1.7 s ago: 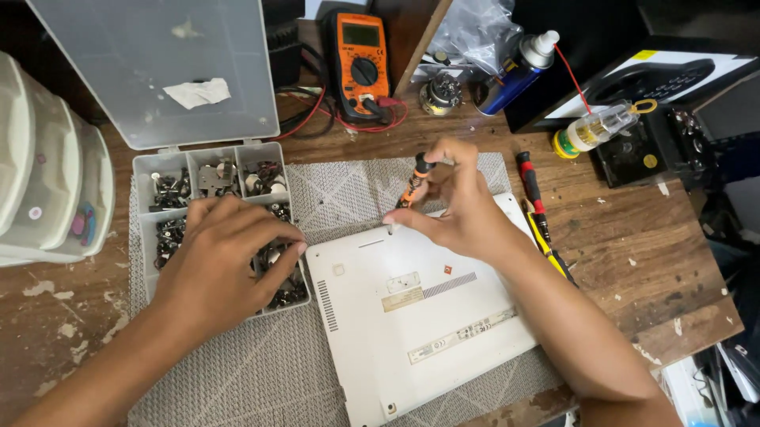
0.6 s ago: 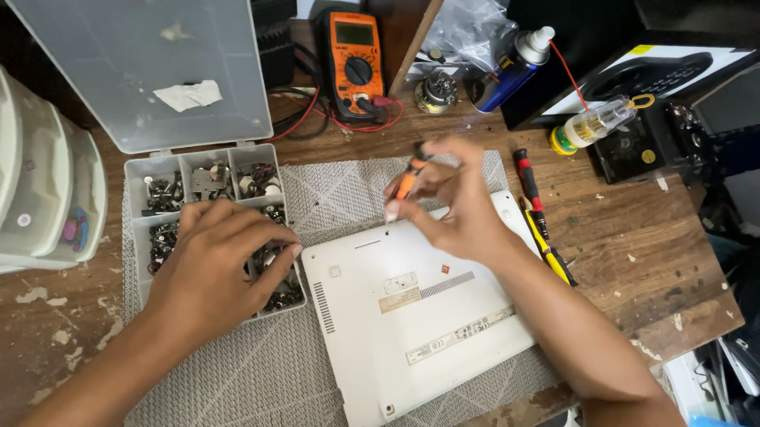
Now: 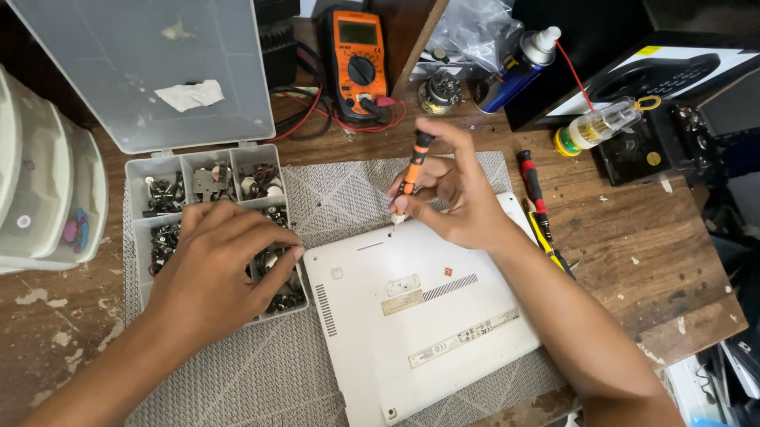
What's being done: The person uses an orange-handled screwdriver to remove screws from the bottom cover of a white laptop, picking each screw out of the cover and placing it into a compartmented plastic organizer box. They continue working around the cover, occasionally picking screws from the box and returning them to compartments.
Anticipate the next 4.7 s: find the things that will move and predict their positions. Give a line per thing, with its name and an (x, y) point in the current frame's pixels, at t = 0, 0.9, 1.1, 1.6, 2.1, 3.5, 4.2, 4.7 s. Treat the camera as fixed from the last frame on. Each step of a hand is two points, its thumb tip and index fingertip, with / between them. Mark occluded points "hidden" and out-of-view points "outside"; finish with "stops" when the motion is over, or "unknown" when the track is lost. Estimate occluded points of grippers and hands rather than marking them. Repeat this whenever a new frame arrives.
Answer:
orange and black screwdriver: (412, 173) (422, 168) (414, 177) (407, 184) (400, 194) (351, 209) (359, 207) (357, 212)
left hand: (299, 257)/(294, 246) (299, 256)/(296, 246) (280, 245)/(296, 222) (262, 248)/(285, 199) (262, 251)/(283, 204) (266, 242)/(288, 224) (298, 260)/(287, 229) (288, 250)/(291, 235)
right hand: (399, 206)/(420, 126) (406, 195)/(444, 126) (403, 206)/(430, 134) (397, 213)/(418, 149) (404, 219)/(410, 165) (343, 220)/(385, 195) (352, 210)/(403, 189) (352, 217)/(404, 191)

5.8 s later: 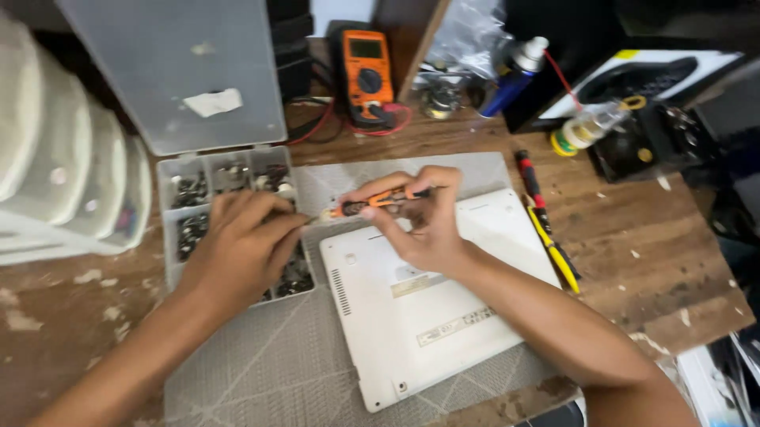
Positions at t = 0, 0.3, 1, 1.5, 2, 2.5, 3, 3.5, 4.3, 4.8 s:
orange and black screwdriver: (375, 200) (367, 205) (370, 200) (368, 205) (375, 204) (376, 206) (371, 207) (372, 201) (370, 210) (372, 218)
left hand: (300, 230)/(302, 227) (299, 228)/(305, 229) (300, 231)/(297, 234) (303, 240)/(297, 242) (305, 241)/(296, 244) (308, 246)/(302, 246) (305, 247)/(299, 248) (305, 242)/(307, 242) stops
right hand: (364, 210)/(410, 185) (358, 213)/(404, 188) (362, 210)/(405, 184) (358, 211)/(394, 182) (364, 211)/(399, 186) (367, 211)/(403, 189) (355, 214)/(392, 189) (360, 211)/(398, 183) (358, 217)/(394, 196) (360, 225)/(399, 206)

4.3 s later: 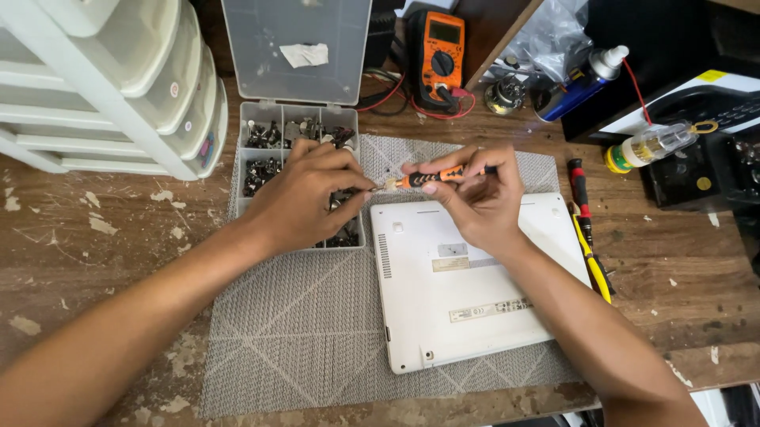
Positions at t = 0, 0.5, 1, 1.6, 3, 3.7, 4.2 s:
orange and black screwdriver: (439, 177) (438, 185) (436, 192) (451, 191) (442, 190) (448, 183) (440, 143)
left hand: (362, 199)/(368, 196) (366, 200)/(364, 200) (366, 203)/(364, 202) (368, 203)/(370, 198) (367, 208)/(367, 205) (367, 209)/(371, 199) (339, 169)/(352, 168)
right hand: (426, 182)/(466, 167) (425, 191)/(467, 178) (414, 202)/(459, 186) (435, 202)/(492, 180) (424, 206)/(473, 176) (429, 199)/(487, 157) (421, 161)/(485, 116)

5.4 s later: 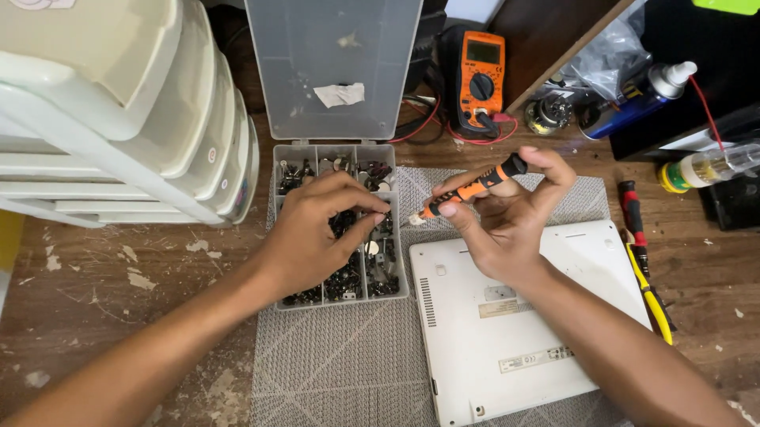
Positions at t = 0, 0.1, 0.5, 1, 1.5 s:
orange and black screwdriver: (468, 191) (466, 193) (448, 204) (412, 216) (374, 223)
left hand: (379, 223)/(389, 208) (377, 223)/(391, 210) (373, 219)/(387, 202) (369, 220)/(384, 208) (361, 209)/(374, 198)
right hand: (446, 206)/(517, 165) (442, 210)/(510, 168) (428, 223)/(485, 186) (409, 235)/(429, 194) (382, 244)/(373, 223)

